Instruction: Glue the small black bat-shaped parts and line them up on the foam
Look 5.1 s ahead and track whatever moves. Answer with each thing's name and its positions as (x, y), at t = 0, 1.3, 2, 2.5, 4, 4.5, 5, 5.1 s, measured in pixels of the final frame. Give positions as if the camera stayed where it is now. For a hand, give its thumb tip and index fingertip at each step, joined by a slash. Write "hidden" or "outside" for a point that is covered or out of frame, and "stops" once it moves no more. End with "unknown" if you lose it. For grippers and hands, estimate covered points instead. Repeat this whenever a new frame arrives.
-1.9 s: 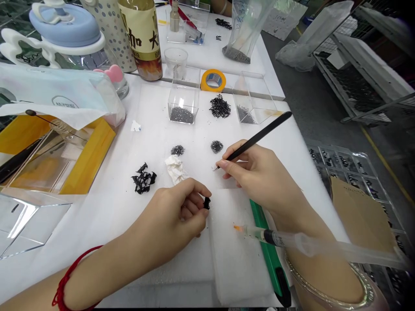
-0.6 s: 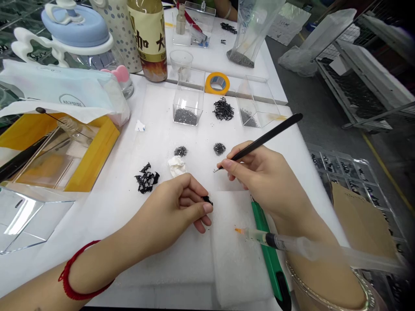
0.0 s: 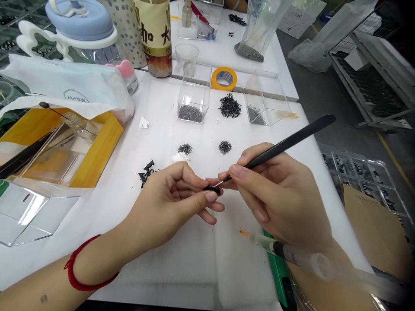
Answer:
black tweezers: (276, 149) (278, 150) (263, 144) (240, 114) (227, 116) (228, 115) (263, 157) (259, 159)
small black bat-shaped part: (213, 189) (214, 191) (213, 190) (221, 220) (221, 218) (220, 212) (216, 198) (214, 198)
left hand: (222, 193)/(203, 190) (220, 197)/(203, 192) (218, 193)/(206, 186) (224, 234)/(220, 217) (221, 228)/(220, 215) (223, 218)/(220, 207) (221, 201)/(221, 194) (220, 201)/(221, 195)
right hand: (230, 165)/(240, 167) (238, 163)/(248, 163) (224, 166)/(226, 167) (200, 140)/(207, 137) (195, 140)/(200, 138) (197, 137)/(205, 135) (229, 178)/(235, 178) (227, 179)/(235, 179)

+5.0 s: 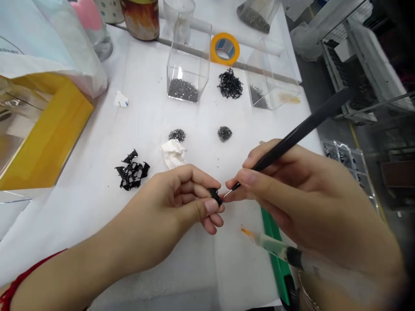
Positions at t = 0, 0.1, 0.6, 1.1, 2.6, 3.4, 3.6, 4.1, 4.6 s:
black tweezers: (285, 143) (280, 146) (284, 149) (296, 149) (290, 149) (290, 149) (287, 153) (274, 158) (275, 157)
small black bat-shaped part: (216, 196) (214, 196) (216, 197) (216, 197) (217, 199) (217, 201) (217, 202) (223, 208) (220, 202)
left hand: (223, 199)/(222, 191) (221, 199)/(222, 192) (222, 203)/(224, 195) (222, 205)/(223, 197) (221, 205)/(223, 203) (222, 208)/(222, 206) (224, 207)/(221, 205) (224, 211)/(229, 213) (225, 206)/(226, 205)
right hand: (235, 172)/(243, 172) (233, 174)/(243, 173) (233, 177)/(245, 178) (237, 181)/(245, 176) (234, 182)/(245, 184) (232, 189)/(243, 187) (238, 184)/(249, 183) (241, 184)/(242, 183) (238, 180)/(242, 179)

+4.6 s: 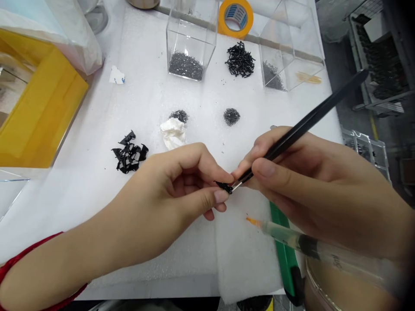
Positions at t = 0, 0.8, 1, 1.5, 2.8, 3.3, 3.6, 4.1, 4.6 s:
black tweezers: (297, 131) (319, 126) (385, 113) (404, 231) hidden hidden hidden (303, 95) (293, 102)
small black bat-shaped part: (225, 187) (215, 182) (212, 186) hidden hidden hidden hidden (247, 216) (237, 202)
left hand: (230, 191)/(232, 189) (224, 188)/(215, 181) (216, 190)/(211, 176) unknown
right hand: (247, 161)/(252, 161) (264, 156)/(269, 157) (332, 120)/(321, 128) (380, 230)/(368, 211) unknown

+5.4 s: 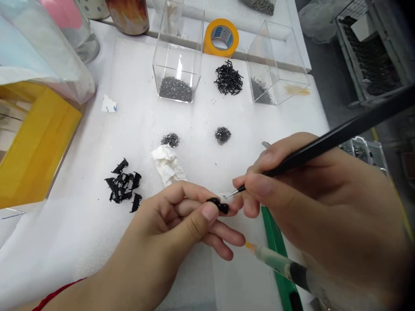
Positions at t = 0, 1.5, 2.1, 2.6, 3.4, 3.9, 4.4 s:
black tweezers: (318, 146) (287, 176) (291, 172) (321, 152) (235, 94) (233, 93) (231, 91)
small black bat-shaped part: (219, 206) (212, 199) (214, 202) (216, 207) (217, 216) stops
left hand: (221, 205)/(224, 211) (214, 198)/(218, 206) (214, 201)/(218, 206) (219, 200)/(221, 212) (223, 212)/(217, 217) (224, 216)/(219, 218) (222, 216)/(217, 219)
right hand: (243, 177)/(266, 172) (233, 183)/(248, 180) (229, 184)/(242, 179) (229, 189)/(243, 186) (186, 130)/(188, 128) (183, 130)/(187, 128) (182, 129)/(189, 123)

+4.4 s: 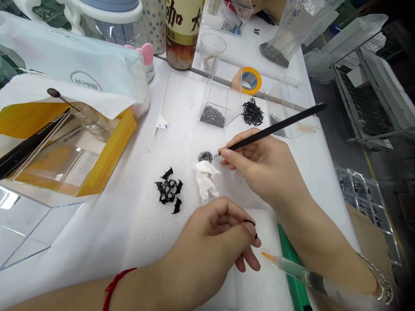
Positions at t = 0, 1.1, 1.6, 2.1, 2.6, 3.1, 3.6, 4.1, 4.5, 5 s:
black tweezers: (268, 131) (269, 130) (343, 178) (345, 191) (352, 195) (352, 196) (349, 196) (345, 194) (357, 196) (346, 197)
small black bat-shaped part: (253, 228) (252, 227) (244, 217) (247, 219) (248, 219) (249, 219) stops
left hand: (257, 227)/(252, 228) (254, 222)/(252, 227) (248, 209)/(249, 220) (254, 215)/(253, 223) (252, 214)/(253, 224) (252, 219)/(255, 225) (254, 219)/(256, 225) (254, 221)/(256, 227) (256, 218)/(257, 224) (256, 218)/(256, 226)
right hand: (220, 151)/(227, 147) (222, 151)/(229, 148) (277, 197)/(284, 195) (273, 210)/(286, 215) (271, 214)/(283, 219) (277, 212)/(286, 213) (273, 212)/(285, 215) (274, 212)/(284, 217) (280, 210)/(288, 208) (277, 214)/(285, 215)

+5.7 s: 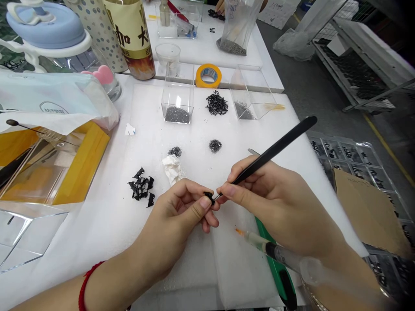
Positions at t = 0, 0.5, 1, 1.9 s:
black tweezers: (266, 156) (268, 157) (265, 159) (311, 205)
small black bat-shaped part: (209, 198) (208, 197) (209, 198) (219, 208)
left hand: (215, 195)/(214, 200) (213, 196)/(212, 202) (213, 195)/(213, 201) (222, 208)/(223, 213)
right hand: (220, 185)/(229, 185) (222, 184)/(230, 183) (223, 186)/(230, 187) (305, 224)/(324, 252)

